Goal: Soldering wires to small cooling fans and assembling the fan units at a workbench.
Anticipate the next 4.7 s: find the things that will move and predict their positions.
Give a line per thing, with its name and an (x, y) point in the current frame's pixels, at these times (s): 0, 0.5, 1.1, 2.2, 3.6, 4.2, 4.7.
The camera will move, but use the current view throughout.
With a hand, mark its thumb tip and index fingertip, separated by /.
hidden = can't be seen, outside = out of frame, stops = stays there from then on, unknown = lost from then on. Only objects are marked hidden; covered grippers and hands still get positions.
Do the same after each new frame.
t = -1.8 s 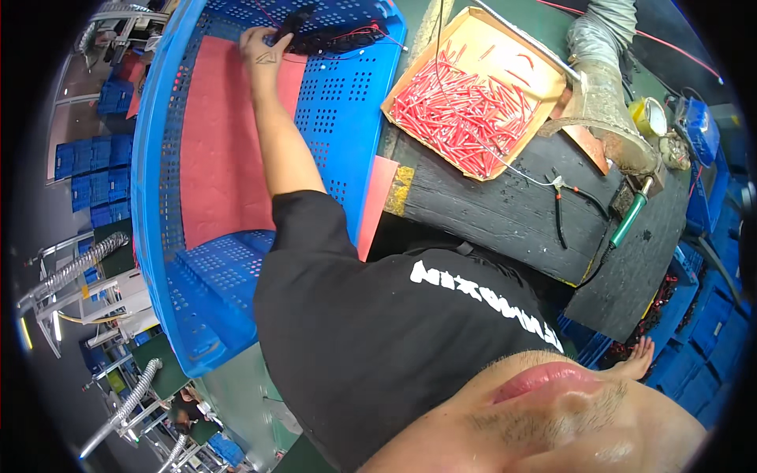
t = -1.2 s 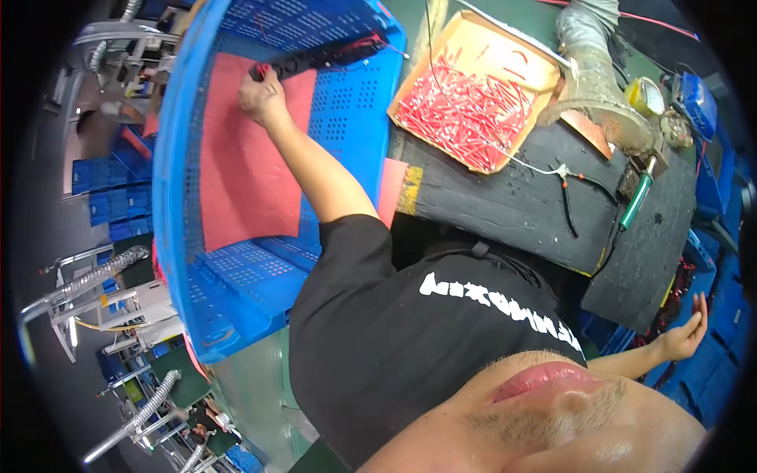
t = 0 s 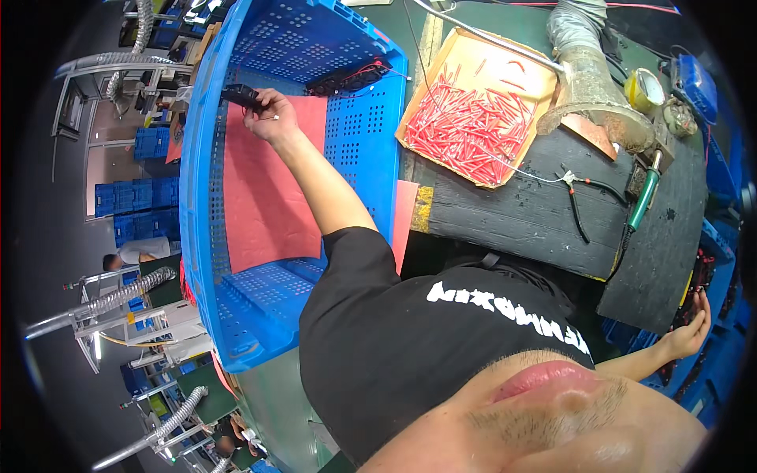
black dual-fan unit: (244, 97) (258, 111) (236, 106) (488, 190) (512, 210) (532, 238) (556, 229)
left hand: (243, 109)/(245, 93) (261, 110)/(266, 99) (235, 89)/(237, 79) (524, 167)/(531, 174) (493, 169)/(534, 177) (513, 187)/(548, 193) (542, 227)/(543, 189)
right hand: (704, 311)/(704, 295) (705, 311)/(705, 294) (704, 315)/(705, 299) (573, 231)/(569, 205) (539, 241)/(546, 227) (550, 226)/(558, 218) (547, 252)/(539, 245)

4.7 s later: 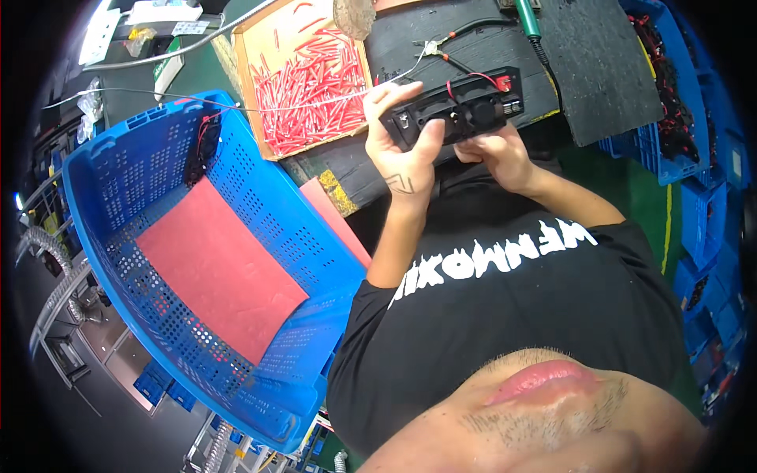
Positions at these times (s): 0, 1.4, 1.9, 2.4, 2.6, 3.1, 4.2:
black dual-fan unit: (453, 109) (434, 18) (444, 16) stops
green-handled soldering iron: (526, 14) (526, 14) outside (564, 8) (558, 3) (575, 16) (594, 48)
long silver solder wire: (290, 108) (290, 108) (305, 115) (337, 85) (337, 87) (345, 90) (343, 77)
left hand: (436, 120)/(404, 85) (427, 60)/(409, 31) (462, 79)/(457, 65) (489, 65)/(487, 47) (490, 68)/(488, 52) (488, 70)/(487, 54) (473, 38)/(471, 45)
right hand: (471, 136)/(457, 137) (576, 71)/(557, 62) (545, 20)/(543, 1) (585, 36)/(576, 17) (580, 33)/(571, 14) (606, 45)/(588, 27) (645, 74)/(617, 53)

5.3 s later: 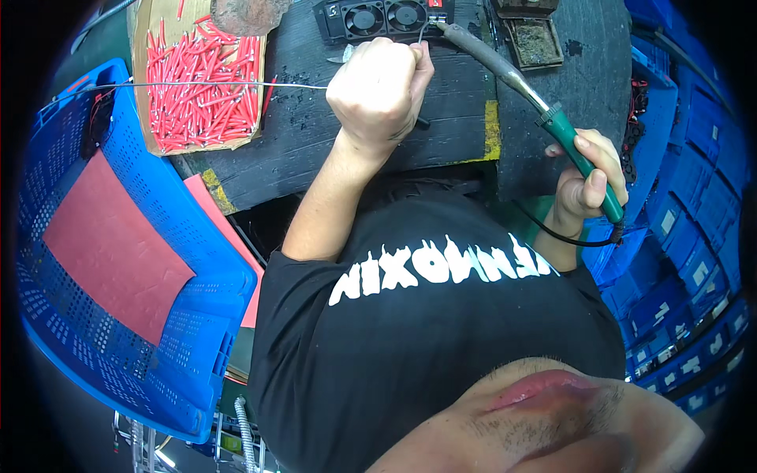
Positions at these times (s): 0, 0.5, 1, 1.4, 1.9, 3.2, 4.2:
green-handled soldering iron: (555, 119) (553, 119) (553, 121) (558, 125) (564, 125) (561, 123) (572, 122)
long silver solder wire: (231, 83) (232, 80) (234, 75) (222, 87) (232, 75) (235, 72) (184, 137)
left hand: (421, 50)/(413, 59) (422, 46)/(413, 59) (426, 45)/(420, 54) (415, 53)/(408, 58) (426, 60)/(427, 49) (429, 56)/(425, 52) (341, 110)/(342, 99)
right hand: (600, 168)/(578, 132) (601, 170)/(579, 132) (600, 171)/(579, 130) (603, 176)/(580, 133) (609, 180)/(587, 134) (611, 177)/(586, 132) (617, 176)/(594, 132)

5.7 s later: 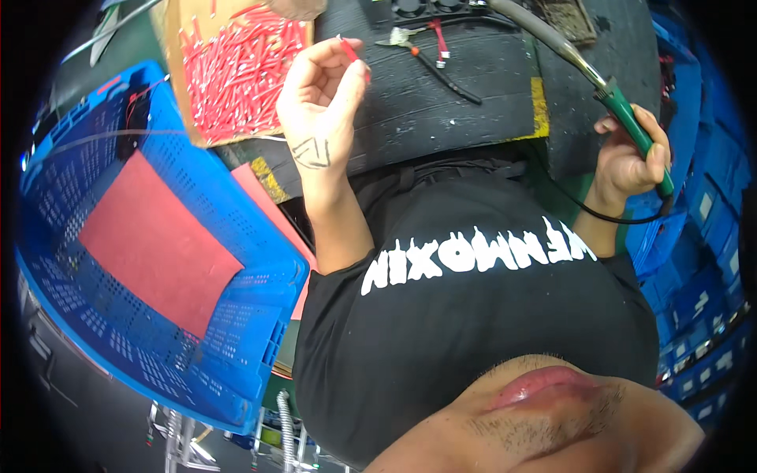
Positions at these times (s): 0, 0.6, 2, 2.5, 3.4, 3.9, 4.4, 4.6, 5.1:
green-handled soldering iron: (609, 95) (605, 106) (590, 95) (588, 94) (584, 95) (582, 96) (592, 94) (613, 91) hidden
short red wire: (354, 58) (427, 33) (468, 11) (469, 10) (474, 14) (464, 13) (457, 13) (456, 13) (452, 10)
left hand: (364, 63)/(352, 41) (426, 30)/(428, 25) (474, 7)/(467, 1) (476, 6)/outside (478, 7)/outside (467, 7)/outside (459, 11)/(468, 4) (459, 11)/(467, 4) (456, 13)/(460, 5)
right hand: (659, 152)/(633, 104) (654, 164)/(629, 117) (639, 152)/(614, 107) (638, 149)/(613, 106) (634, 150)/(609, 111) (634, 154)/(610, 112) (643, 153)/(620, 111) (654, 139)/(634, 102) (671, 76)/(653, 45)

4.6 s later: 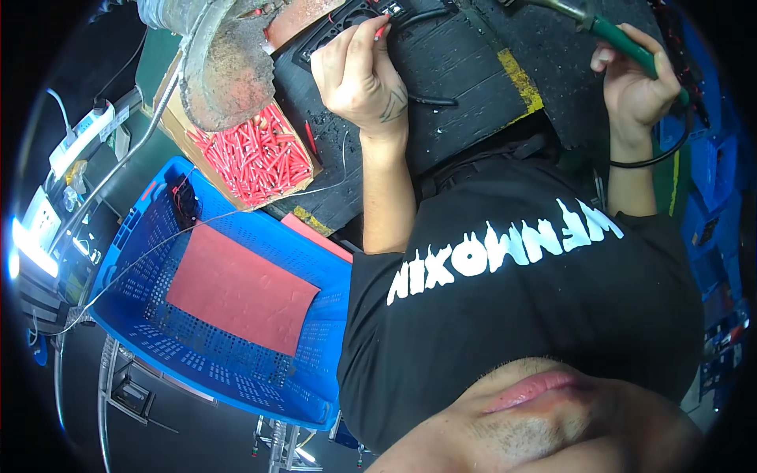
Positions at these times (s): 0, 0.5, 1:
left hand: (385, 26)/(384, 18) (384, 30)/(380, 22) (372, 36)/(362, 28)

